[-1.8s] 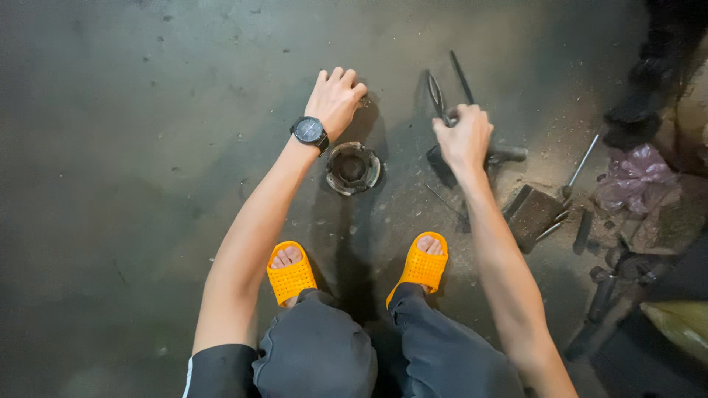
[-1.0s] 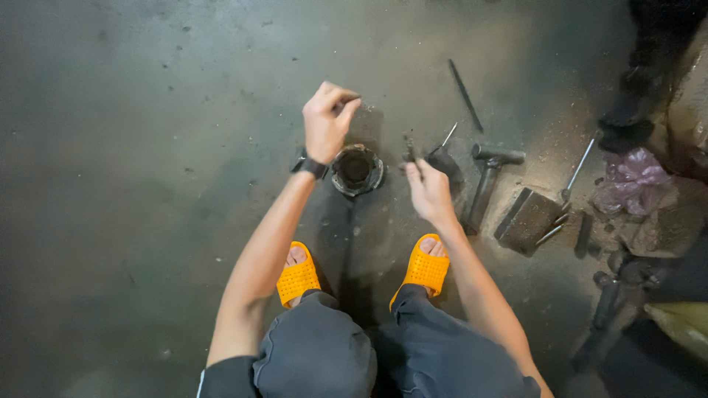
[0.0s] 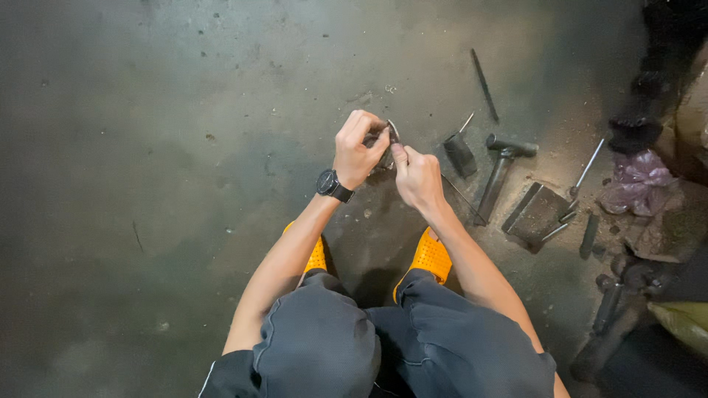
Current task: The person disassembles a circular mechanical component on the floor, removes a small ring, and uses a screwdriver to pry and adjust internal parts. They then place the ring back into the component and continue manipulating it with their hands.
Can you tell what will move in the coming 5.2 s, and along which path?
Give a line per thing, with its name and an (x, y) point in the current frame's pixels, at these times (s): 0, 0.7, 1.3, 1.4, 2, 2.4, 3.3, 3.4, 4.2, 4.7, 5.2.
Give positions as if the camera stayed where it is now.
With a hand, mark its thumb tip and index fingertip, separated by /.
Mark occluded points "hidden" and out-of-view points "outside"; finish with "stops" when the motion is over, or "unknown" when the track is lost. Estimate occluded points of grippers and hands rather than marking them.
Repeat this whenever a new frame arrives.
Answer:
dark-handled pliers: (395, 137) (434, 154) (399, 189) (398, 188) stops
left hand: (386, 127)/(384, 129) (336, 128)/(333, 122) (375, 178)/(391, 118) (377, 178)/(393, 118) (340, 129)/(331, 110) (334, 127)/(326, 122) (380, 175)/(378, 174) (370, 170)/(370, 165) (386, 166)/(383, 163) (387, 164)/(383, 160) (390, 175)/(383, 165)
right hand: (395, 148)/(405, 169) (423, 163)/(421, 179) (395, 198)/(403, 212) (396, 194)/(402, 209) (396, 185)/(406, 203) (397, 185)/(406, 204) (397, 189)/(405, 204) (396, 190)/(405, 205) (394, 188)/(402, 201) stops

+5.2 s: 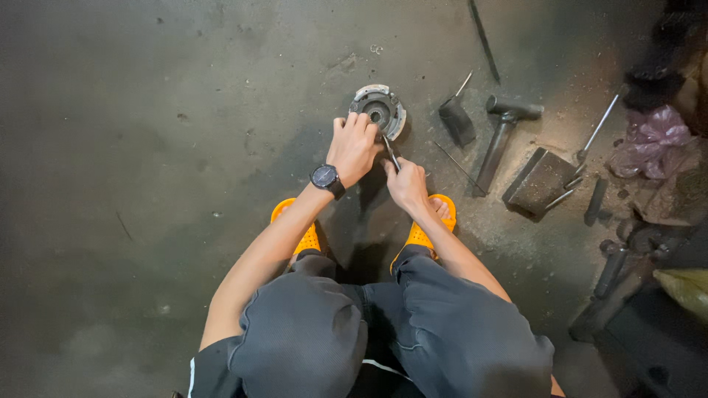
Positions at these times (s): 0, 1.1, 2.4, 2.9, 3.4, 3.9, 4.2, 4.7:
dark-handled pliers: (393, 156) (400, 151) (394, 147) (389, 140) (423, 156) (394, 127) (379, 123) (377, 126)
left hand: (380, 148)/(371, 137) (365, 138)/(366, 136) (365, 142)/(366, 141) (350, 58)/(349, 58) (366, 54)/(368, 42) (354, 94)/(358, 85) (358, 105)/(356, 101) (361, 109)/(360, 109)
right hand: (388, 162)/(394, 174) (392, 131)/(407, 140) (389, 139)/(402, 140) (386, 151)/(393, 151) (412, 160)/(419, 172) (381, 131)/(380, 149) (373, 127)/(384, 150) (375, 128)/(385, 151)

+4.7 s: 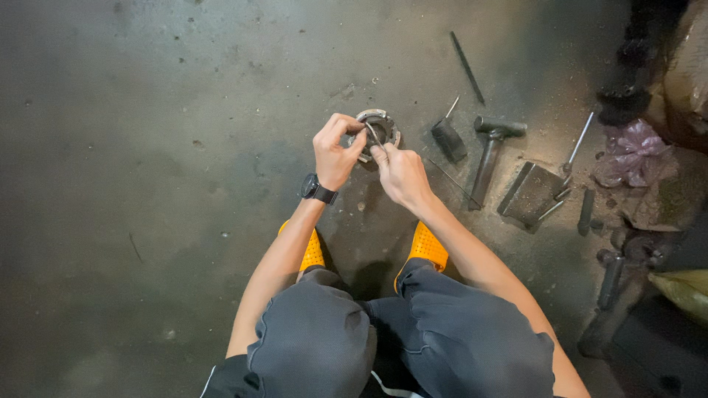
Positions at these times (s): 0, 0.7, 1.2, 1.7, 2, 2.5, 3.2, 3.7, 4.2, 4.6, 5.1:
dark-handled pliers: (378, 144) (377, 141) (426, 155) (416, 180) (401, 189) (399, 182) (393, 179) stops
left hand: (363, 128)/(362, 128) (365, 133)/(363, 134) (327, 127)/(319, 119) (372, 148)/(395, 121) (367, 166)/(388, 114) (372, 174)/(388, 113) (310, 133)/(307, 132) (338, 139)/(332, 132) (378, 162)/(372, 161) stops
right hand: (376, 145)/(386, 166) (376, 147)/(382, 167) (417, 164)/(420, 180) (410, 186)/(409, 206) (398, 194)/(407, 211) (395, 190)/(396, 190) (386, 183)/(398, 197) (384, 184)/(396, 198) (384, 184)/(393, 195) (384, 185)/(393, 195) (389, 180)/(395, 193)

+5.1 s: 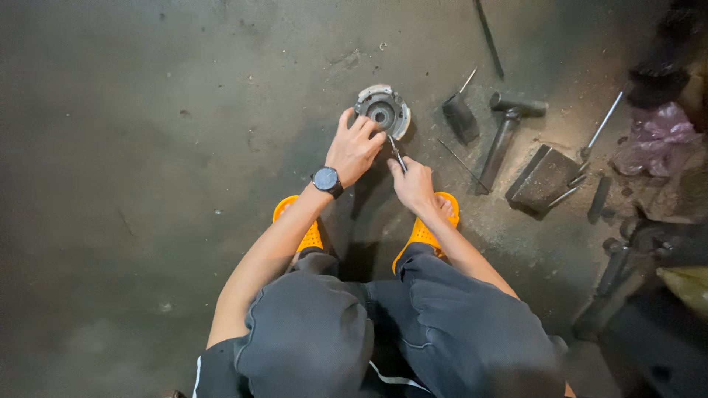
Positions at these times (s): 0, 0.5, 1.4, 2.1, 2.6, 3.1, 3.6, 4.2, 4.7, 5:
dark-handled pliers: (398, 157) (405, 154) (399, 136) (400, 117) (404, 138) (424, 144) (394, 116) (379, 120) (381, 116) (386, 115)
small metal retaining ring: (383, 46) (383, 46) (383, 46) (383, 46) (378, 58) (372, 72) (366, 88) (364, 98) (369, 100) hidden
left hand: (381, 143)/(380, 139) (369, 137)/(371, 129) (368, 123)/(369, 124) (337, 84)/(335, 88) (381, 46)/(379, 42) (375, 44)/(382, 41) (367, 92)/(363, 88) (361, 101)/(363, 99) (368, 104)/(367, 105) (353, 104)/(350, 103)
right hand: (393, 161)/(399, 174) (399, 139)/(405, 148) (393, 133)/(401, 144) (401, 134)/(400, 135) (398, 143)/(403, 141) (415, 149)/(415, 160) (390, 121)/(394, 142) (376, 125)/(385, 149) (380, 125)/(387, 149) (383, 120)/(383, 152)

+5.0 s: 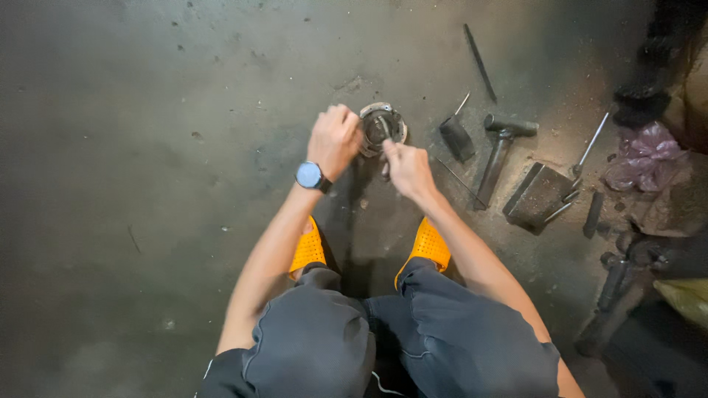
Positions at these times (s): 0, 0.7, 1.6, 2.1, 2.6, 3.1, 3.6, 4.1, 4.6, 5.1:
dark-handled pliers: (387, 137) (451, 168) (403, 177) (404, 164) (403, 166) (398, 166) (399, 166) (399, 164) (400, 165) (412, 169)
left hand: (356, 127)/(353, 126) (385, 157)/(407, 119) (374, 178)/(402, 125) (326, 128)/(326, 122) (324, 128)/(320, 119) (379, 146)/(374, 145) (384, 143)/(380, 141) (384, 144)/(380, 141) (385, 156)/(383, 143) (379, 150)/(382, 144)
right hand: (384, 141)/(385, 171) (441, 164)/(436, 167) (396, 185)/(406, 195) (393, 171)/(402, 186) (392, 171)/(399, 184) (388, 171)/(396, 182) (388, 171)/(394, 179) (389, 170)/(396, 184) (393, 169)/(398, 183) (405, 158)/(407, 171)

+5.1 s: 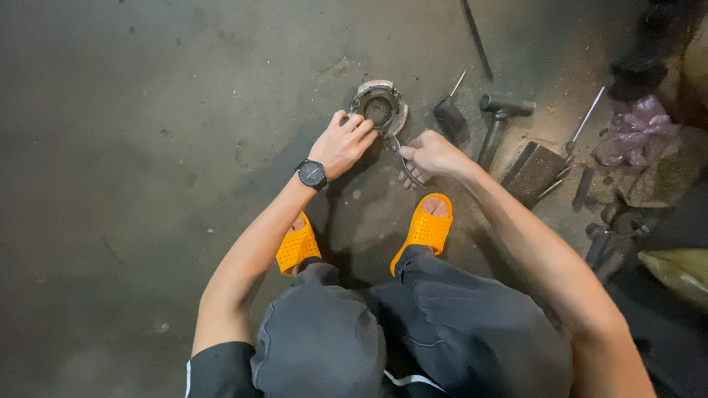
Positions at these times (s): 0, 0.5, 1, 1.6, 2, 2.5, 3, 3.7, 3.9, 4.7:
round metal clutch assembly: (378, 108) (374, 106) (375, 106) (378, 108) (379, 110) (394, 120) (394, 120) (388, 124) (384, 125) (354, 141)
dark-handled pliers: (405, 161) (403, 152) (398, 145) (390, 135) (451, 144) (472, 157) (472, 148) (450, 168) (453, 160) (463, 95)
left hand: (369, 141)/(372, 135) (364, 136)/(368, 133) (363, 136)/(370, 132) (355, 139)/(360, 129) (354, 139)/(362, 128) (237, 333)/(243, 328) (377, 130)/(357, 90) (385, 157)/(388, 95) (383, 162)/(386, 96) (355, 172)/(357, 114)
right hand: (398, 151)/(399, 162) (391, 132)/(406, 145) (394, 131)/(401, 150) (391, 154)/(391, 158) (445, 155)/(445, 156) (468, 154)/(472, 147) (465, 146)/(485, 130) (451, 148)/(471, 136) (446, 160)/(467, 150) (449, 116)/(469, 98)

